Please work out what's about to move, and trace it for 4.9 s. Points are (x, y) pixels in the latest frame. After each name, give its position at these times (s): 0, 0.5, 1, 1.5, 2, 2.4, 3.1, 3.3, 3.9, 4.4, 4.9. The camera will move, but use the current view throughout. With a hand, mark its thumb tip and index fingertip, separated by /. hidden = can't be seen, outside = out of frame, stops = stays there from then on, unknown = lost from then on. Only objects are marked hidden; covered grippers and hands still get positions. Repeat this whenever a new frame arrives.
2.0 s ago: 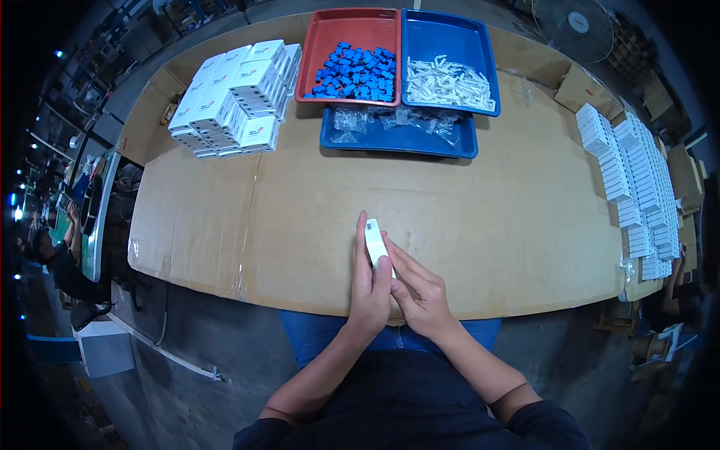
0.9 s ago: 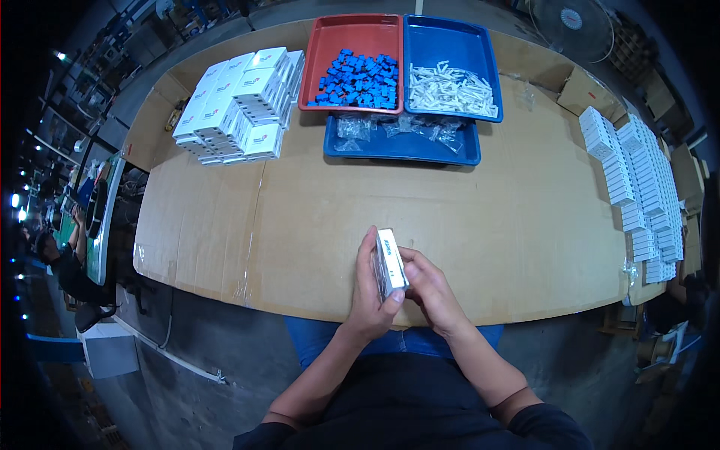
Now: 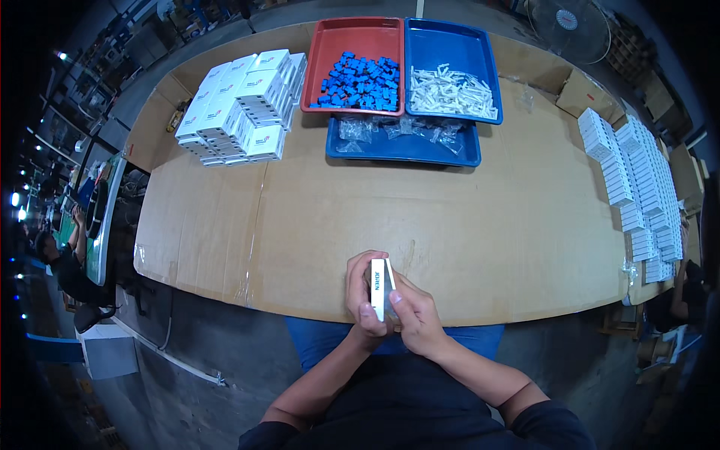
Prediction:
white plastic box base: (377, 288) (373, 262) (393, 288) (396, 265) (381, 263) (380, 267) (395, 269) (379, 267) (370, 271) (378, 276) (379, 286)
white square box lid: (391, 279) (388, 270) (408, 290) (406, 266) (393, 265) (392, 270) (403, 267) (391, 273) (380, 275) (389, 279) (386, 283)
left hand: (370, 303)/(373, 252) (362, 276)/(374, 236) (381, 265)/(415, 261) (409, 275)/(386, 241) (386, 267)/(387, 253) (382, 270)/(393, 261) (409, 297)/(378, 236) (374, 268)/(378, 241) (357, 290)/(367, 241) (373, 297)/(367, 243) (385, 307)/(371, 254)
right hand: (388, 294)/(383, 261) (391, 301)/(404, 246) (392, 322)/(403, 266) (428, 272)/(408, 240) (399, 289)/(401, 259) (399, 292)/(399, 264) (404, 278)/(397, 259) (388, 299)/(391, 262) (388, 302)/(386, 271) (399, 284)/(394, 258) (380, 296)/(385, 260)

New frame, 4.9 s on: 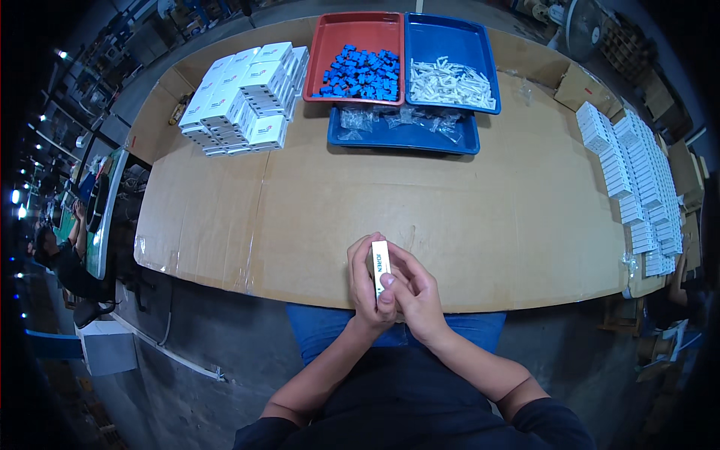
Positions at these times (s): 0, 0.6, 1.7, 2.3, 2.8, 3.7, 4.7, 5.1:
white plastic box base: (380, 268) (376, 276) (392, 272) (375, 254) (381, 256) (379, 252) (381, 251) (384, 257)
white square box lid: (387, 265) (391, 267) (405, 276) (390, 258) (393, 259) (390, 250) (392, 254) (396, 255)
left hand: (386, 287)/(372, 236) (366, 292)/(372, 241) (379, 251)/(412, 255) (372, 247)/(384, 238) (379, 251)/(396, 254) (381, 246)/(388, 240) (373, 262)/(380, 229) (373, 267)/(383, 230)
right hand: (381, 278)/(386, 243) (384, 282)/(385, 249) (391, 310)/(401, 253) (400, 285)/(396, 252) (400, 282)/(400, 254) (420, 253)/(405, 241) (394, 279)/(396, 245) (400, 280)/(402, 248)

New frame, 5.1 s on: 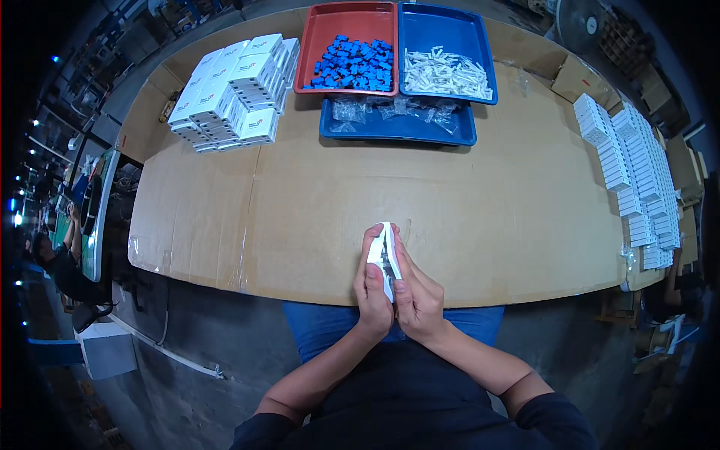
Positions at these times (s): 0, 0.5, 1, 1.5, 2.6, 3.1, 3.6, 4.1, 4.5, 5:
white plastic box base: (379, 255) (386, 258) (379, 270) (369, 253) (371, 252) (368, 250) (366, 255) (366, 257) (368, 253) (376, 244)
left hand: (367, 266)/(378, 227) (400, 287)/(365, 221) (377, 291)/(371, 237) (392, 288)/(351, 223) (373, 253)/(376, 231) (367, 247)/(383, 243) (362, 251)/(382, 250) (362, 253)/(383, 254) (371, 248)/(362, 225) (371, 250)/(354, 211)
right hand: (396, 278)/(397, 245) (391, 261)/(387, 236) (384, 273)/(382, 244) (397, 258)/(386, 237) (406, 256)/(391, 227) (392, 279)/(390, 244) (392, 277)/(387, 250) (390, 280)/(386, 255) (395, 272)/(386, 247) (383, 267)/(383, 234)

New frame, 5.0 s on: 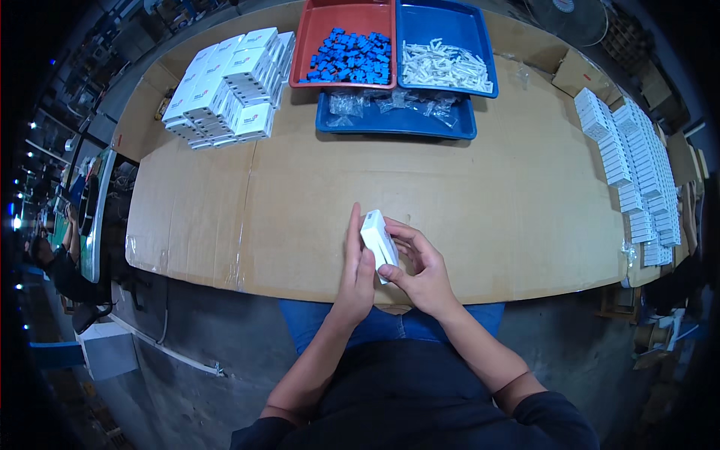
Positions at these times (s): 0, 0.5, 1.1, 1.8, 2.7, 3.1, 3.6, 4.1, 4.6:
white plastic box base: (375, 241) (363, 244) (358, 245) (367, 264) (375, 261) (378, 263) (363, 246) (366, 244) (362, 239)
white square box lid: (386, 244) (374, 247) (373, 250) (376, 259) (388, 260) (394, 264) (378, 249) (379, 247) (376, 242)
left hand: (369, 247)/(352, 207) (359, 261)/(353, 213) (358, 268)/(345, 213) (367, 282)/(358, 230) (353, 239)/(389, 229) (363, 244)/(401, 241) (350, 238)/(374, 225) (365, 242)/(381, 237) (358, 238)/(376, 232)
right hand: (381, 265)/(382, 230) (378, 276)/(378, 241) (387, 268)/(378, 235) (371, 275)/(371, 242) (381, 296)/(378, 239) (383, 292)/(390, 237) (389, 273)/(385, 236) (388, 269)/(387, 239) (386, 268)/(383, 240)

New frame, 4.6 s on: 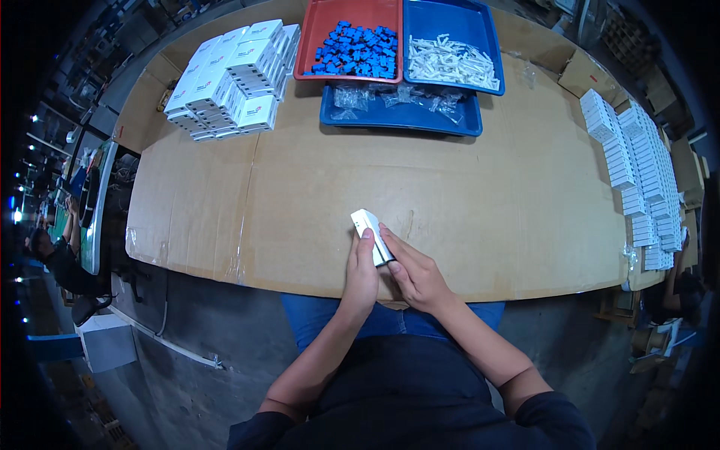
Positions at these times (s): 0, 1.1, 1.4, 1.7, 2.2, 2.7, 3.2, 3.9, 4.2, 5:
white plastic box base: (366, 234) (387, 242) (370, 235) (370, 240) (361, 247) (359, 238) (366, 223) (372, 210) stops
white square box lid: (379, 237) (396, 240) (382, 240) (382, 243) (379, 237) (433, 228) (427, 221) (427, 201) stops
small clear plastic bag: hidden hidden hidden hidden hidden hidden hidden hidden (433, 142) (389, 201)
left hand: (362, 232)/(379, 227) (411, 259)/(372, 202) (364, 255)/(365, 206) (365, 261)/(366, 210) (337, 250)/(352, 207) (337, 248)/(329, 215) (375, 252)/(350, 207) (383, 240)/(354, 203) (372, 213)/(364, 194) (370, 183)/(382, 188)
right hand: (389, 264)/(387, 235) (394, 257)/(390, 227) (383, 272)/(385, 233) (386, 273)/(385, 237) (391, 263)/(384, 234) (452, 245)/(450, 236) (425, 251)/(425, 233) (440, 127)/(457, 128) (444, 151)/(439, 145) (408, 204)/(404, 203)

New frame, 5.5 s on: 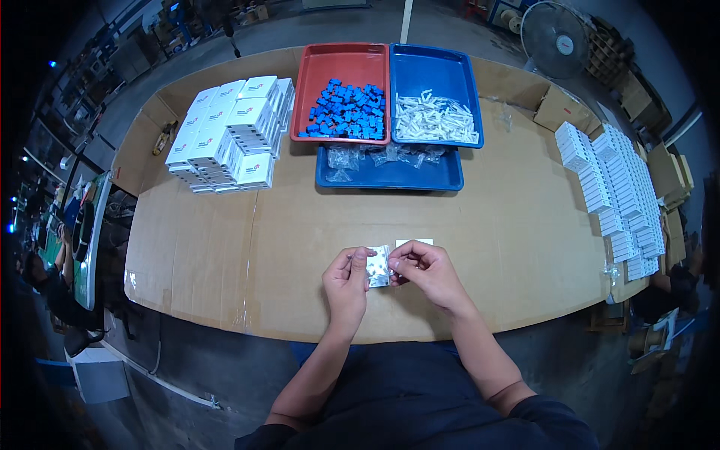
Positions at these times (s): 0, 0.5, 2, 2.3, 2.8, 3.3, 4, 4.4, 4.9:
small clear plastic bag: (378, 262) (370, 265) (374, 274) (381, 278) (378, 280) (378, 291) (378, 295) (375, 303) (380, 296)
left hand: (358, 249)/(371, 254) (381, 272)/(376, 268) (353, 265)/(355, 267) (398, 298)/(391, 262) (392, 291)/(383, 269) (395, 297)/(389, 275) (368, 279)/(394, 290) (361, 286)/(389, 299) (368, 282)/(394, 293)
right hand: (394, 261)/(390, 260) (388, 268)/(389, 267) (394, 270)/(388, 265) (394, 274)/(386, 270) (394, 273)/(392, 269) (398, 274)/(381, 285) (458, 131)/(456, 128) (452, 107)/(447, 105) (446, 112)/(443, 106)

